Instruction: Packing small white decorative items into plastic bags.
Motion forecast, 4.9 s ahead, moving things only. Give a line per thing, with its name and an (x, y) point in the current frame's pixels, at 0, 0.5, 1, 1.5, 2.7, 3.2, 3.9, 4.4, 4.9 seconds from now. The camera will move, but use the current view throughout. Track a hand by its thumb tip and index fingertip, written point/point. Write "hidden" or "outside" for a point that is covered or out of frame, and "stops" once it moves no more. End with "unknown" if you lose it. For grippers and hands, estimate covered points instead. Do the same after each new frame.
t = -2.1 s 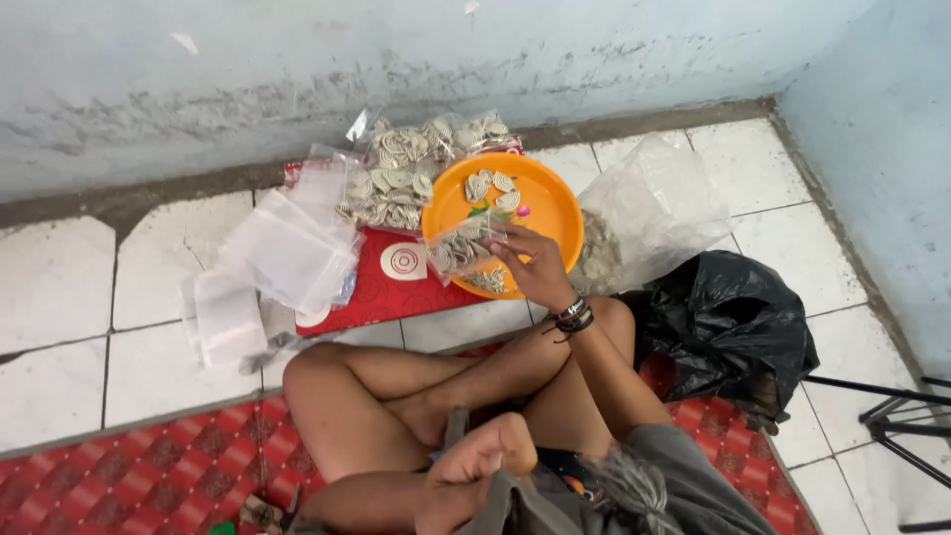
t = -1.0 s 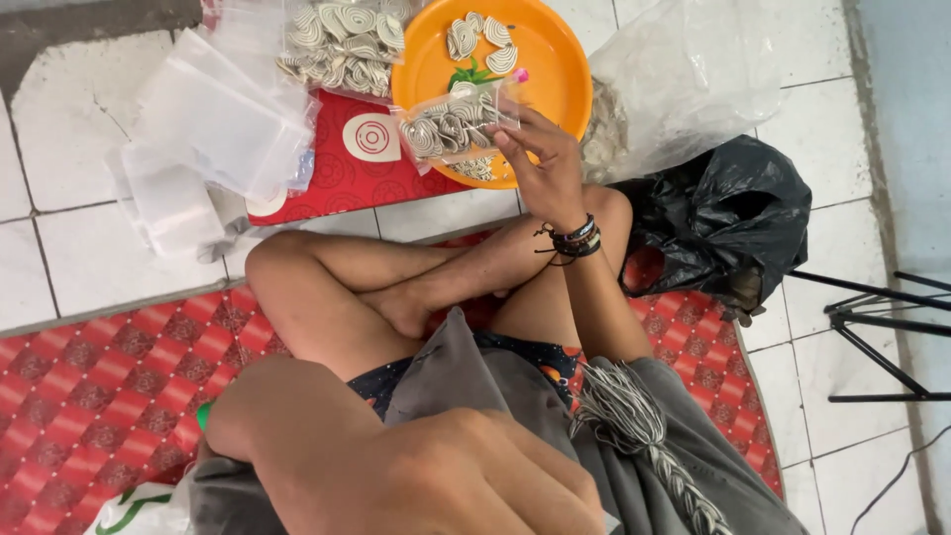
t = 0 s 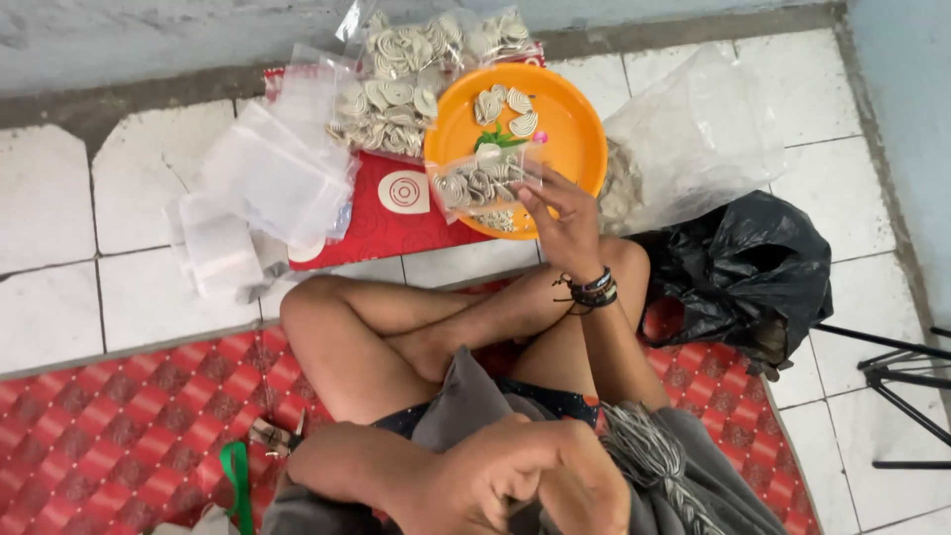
clear plastic bag filled with white spiral pieces: (484, 180) (482, 207) (476, 204) (469, 201) (477, 227) (486, 221) (482, 233) (488, 244) (483, 247)
left hand: outside/(600, 507) (491, 193)/(462, 157) (501, 201)/(482, 174) (498, 200)/(480, 184) (492, 198)/(481, 186) (506, 214)/(493, 176) (503, 212)/(488, 194) (516, 221)/(500, 184) (513, 229)/(500, 211)
right hand: (518, 197)/(510, 181) (512, 200)/(495, 193) (512, 195)/(501, 174) (506, 192)/(491, 175) (515, 207)/(524, 174) (523, 198)/(523, 169) (510, 210)/(511, 188) (513, 218)/(507, 202) (511, 225)/(500, 219)

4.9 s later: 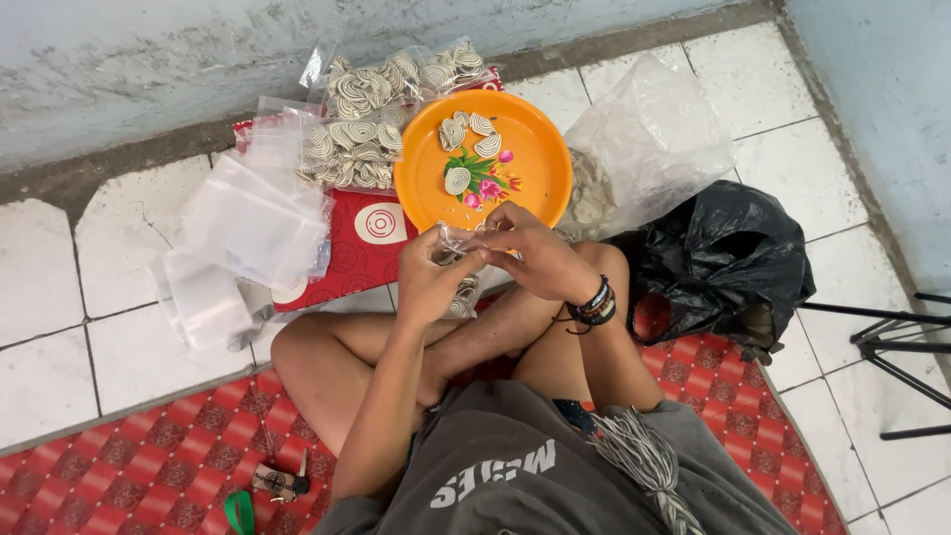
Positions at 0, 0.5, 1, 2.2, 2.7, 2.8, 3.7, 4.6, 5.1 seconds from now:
left hand: (489, 256)/(475, 240) (478, 248)/(457, 241) (468, 227)/(446, 228) (448, 228)/(443, 224) (451, 227)/(448, 225) (448, 228)/(444, 230) (476, 250)/(456, 234) (477, 250)/(474, 236) (457, 260)/(456, 253)
right hand: (486, 253)/(475, 248) (485, 254)/(496, 220) (475, 230)/(479, 218) (489, 220)/(498, 209) (468, 244)/(481, 215) (469, 247)/(482, 218) (482, 250)/(483, 240) (484, 254)/(487, 238) (477, 258)/(477, 248)

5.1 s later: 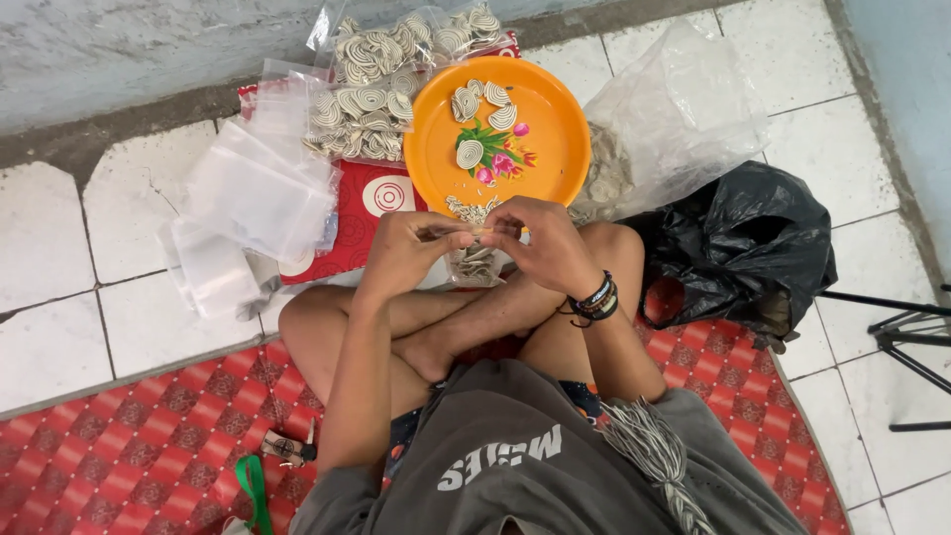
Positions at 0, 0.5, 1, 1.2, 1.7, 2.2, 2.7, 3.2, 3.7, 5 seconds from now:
clear plastic bag filled with white spiral pieces: (474, 259) (482, 197) (500, 174) (506, 174) (502, 179) (498, 189) (497, 195) (496, 200) (500, 196) (485, 209)
left hand: (467, 239)/(466, 232) (433, 199)/(428, 201) (461, 213)/(442, 205) (483, 231)/(461, 208) (478, 241)/(463, 225) (471, 244)/(465, 245) (461, 239)/(459, 246) (456, 242)/(453, 238) (466, 237)/(456, 228) (449, 235)/(448, 231)
right hand: (487, 238)/(487, 228) (464, 211)/(492, 149) (517, 183)/(568, 139) (521, 182)/(575, 139) (517, 190)/(563, 141) (513, 200)/(559, 140) (514, 207)/(553, 151) (511, 216)/(548, 158) (519, 208)/(559, 157) (503, 212)/(535, 163)

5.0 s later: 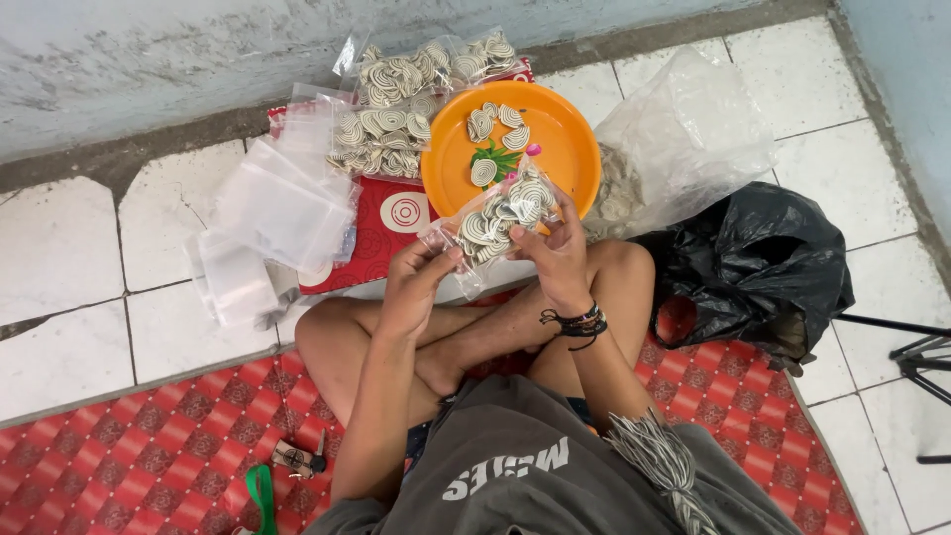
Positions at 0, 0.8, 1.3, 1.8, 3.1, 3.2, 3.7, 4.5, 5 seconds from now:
clear plastic bag filled with white spiral pieces: (495, 224) (492, 229) (491, 218) (493, 220) (505, 237) (504, 237) (503, 240) (499, 247) (502, 239)
left hand: (460, 248)/(459, 245) (444, 240)/(444, 243) (468, 264)/(449, 239) (473, 269)/(441, 237) (475, 279)/(473, 269) (472, 277)/(469, 267) (471, 271)/(469, 270) (459, 263)/(458, 258) (461, 259)/(461, 254)
right hand: (512, 227)/(543, 181) (509, 237)/(537, 184) (509, 229)/(542, 189) (511, 230)/(546, 195) (536, 222)/(554, 199) (534, 223)/(553, 200) (529, 225)/(549, 196) (527, 230)/(541, 203) (540, 224)/(555, 205)

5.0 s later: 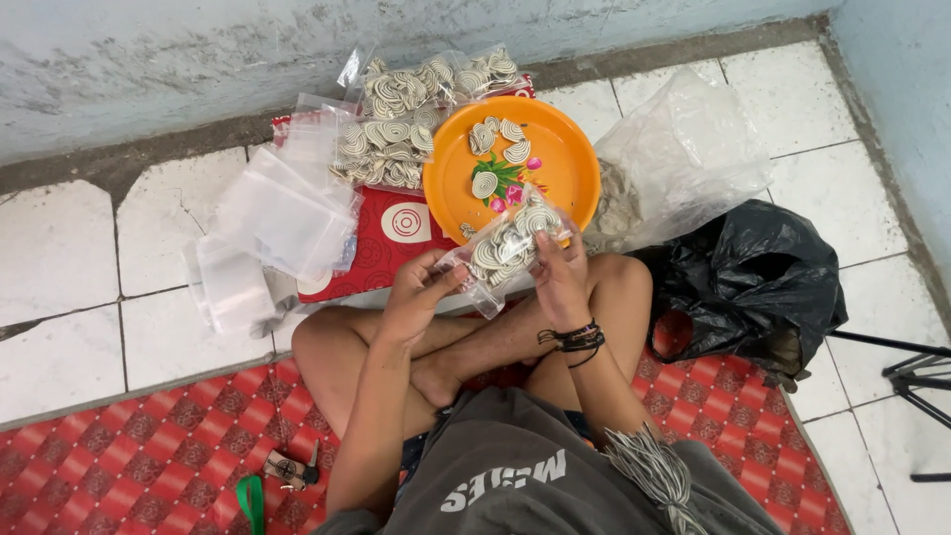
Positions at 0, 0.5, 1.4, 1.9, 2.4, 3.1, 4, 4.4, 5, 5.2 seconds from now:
clear plastic bag filled with white spiral pieces: (505, 250) (507, 235) (488, 151) (416, 86) (411, 95) (403, 86) stops
empty clear zip bag: hidden hidden hidden hidden hidden (274, 209) (301, 216) (293, 215) (457, 224) (466, 220)
left hand: (464, 268)/(464, 264) (479, 280)/(459, 263) (401, 225)/(395, 215) (405, 227)/(396, 214) (408, 229)/(398, 215) (401, 226)/(396, 223) (393, 237)/(385, 236) (405, 233)/(396, 233) (394, 218)/(396, 205) (408, 221)/(402, 204)
right hand: (543, 236)/(558, 217) (492, 261)/(513, 229) (482, 178)/(484, 173) (398, 90)/(434, 93) (408, 104)/(434, 110) (340, 238)/(306, 223) (361, 245)/(360, 236) (346, 229)/(324, 216) (515, 219)/(520, 197) (523, 223)/(534, 199)

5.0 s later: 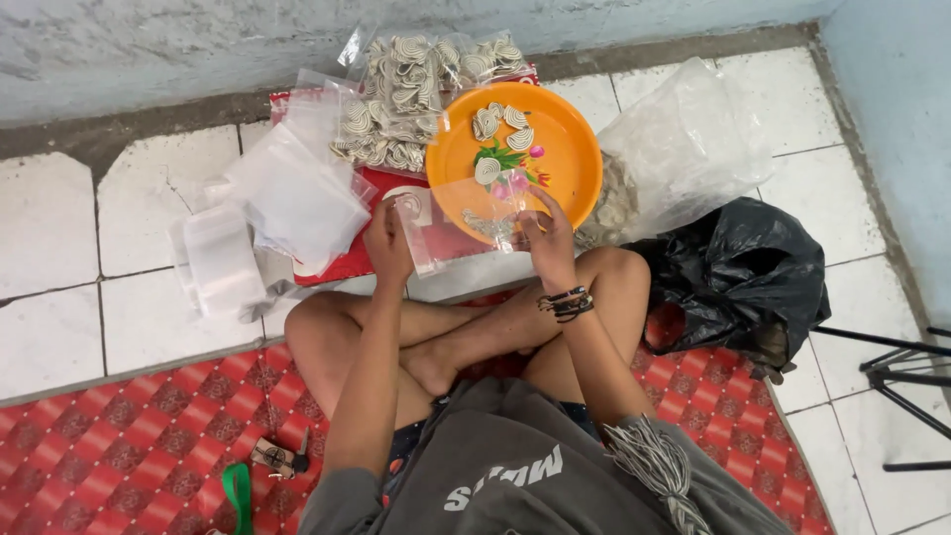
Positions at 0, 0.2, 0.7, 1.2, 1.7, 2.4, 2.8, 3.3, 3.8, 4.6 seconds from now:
empty clear zip bag: (467, 220) (477, 216) (478, 237) (482, 261) (493, 271) (505, 275) (512, 277) (514, 277) (503, 278) (478, 275)
left hand: (403, 212)/(404, 200) (417, 216)/(411, 198) (478, 255)/(454, 194) (518, 288)/(497, 208) (529, 302)/(519, 235) (534, 308)/(521, 237) (520, 281)/(515, 258) (516, 305)/(508, 299) (519, 287)/(519, 277) (490, 322)/(500, 255)
right hand: (525, 216)/(530, 194) (534, 220)/(545, 196) (507, 234)/(515, 235) (513, 236)/(505, 247) (509, 263)/(505, 254) (517, 265)/(515, 257) (522, 267)/(519, 259) (527, 262)/(526, 255) (516, 280)/(506, 265) (512, 267)/(511, 250)

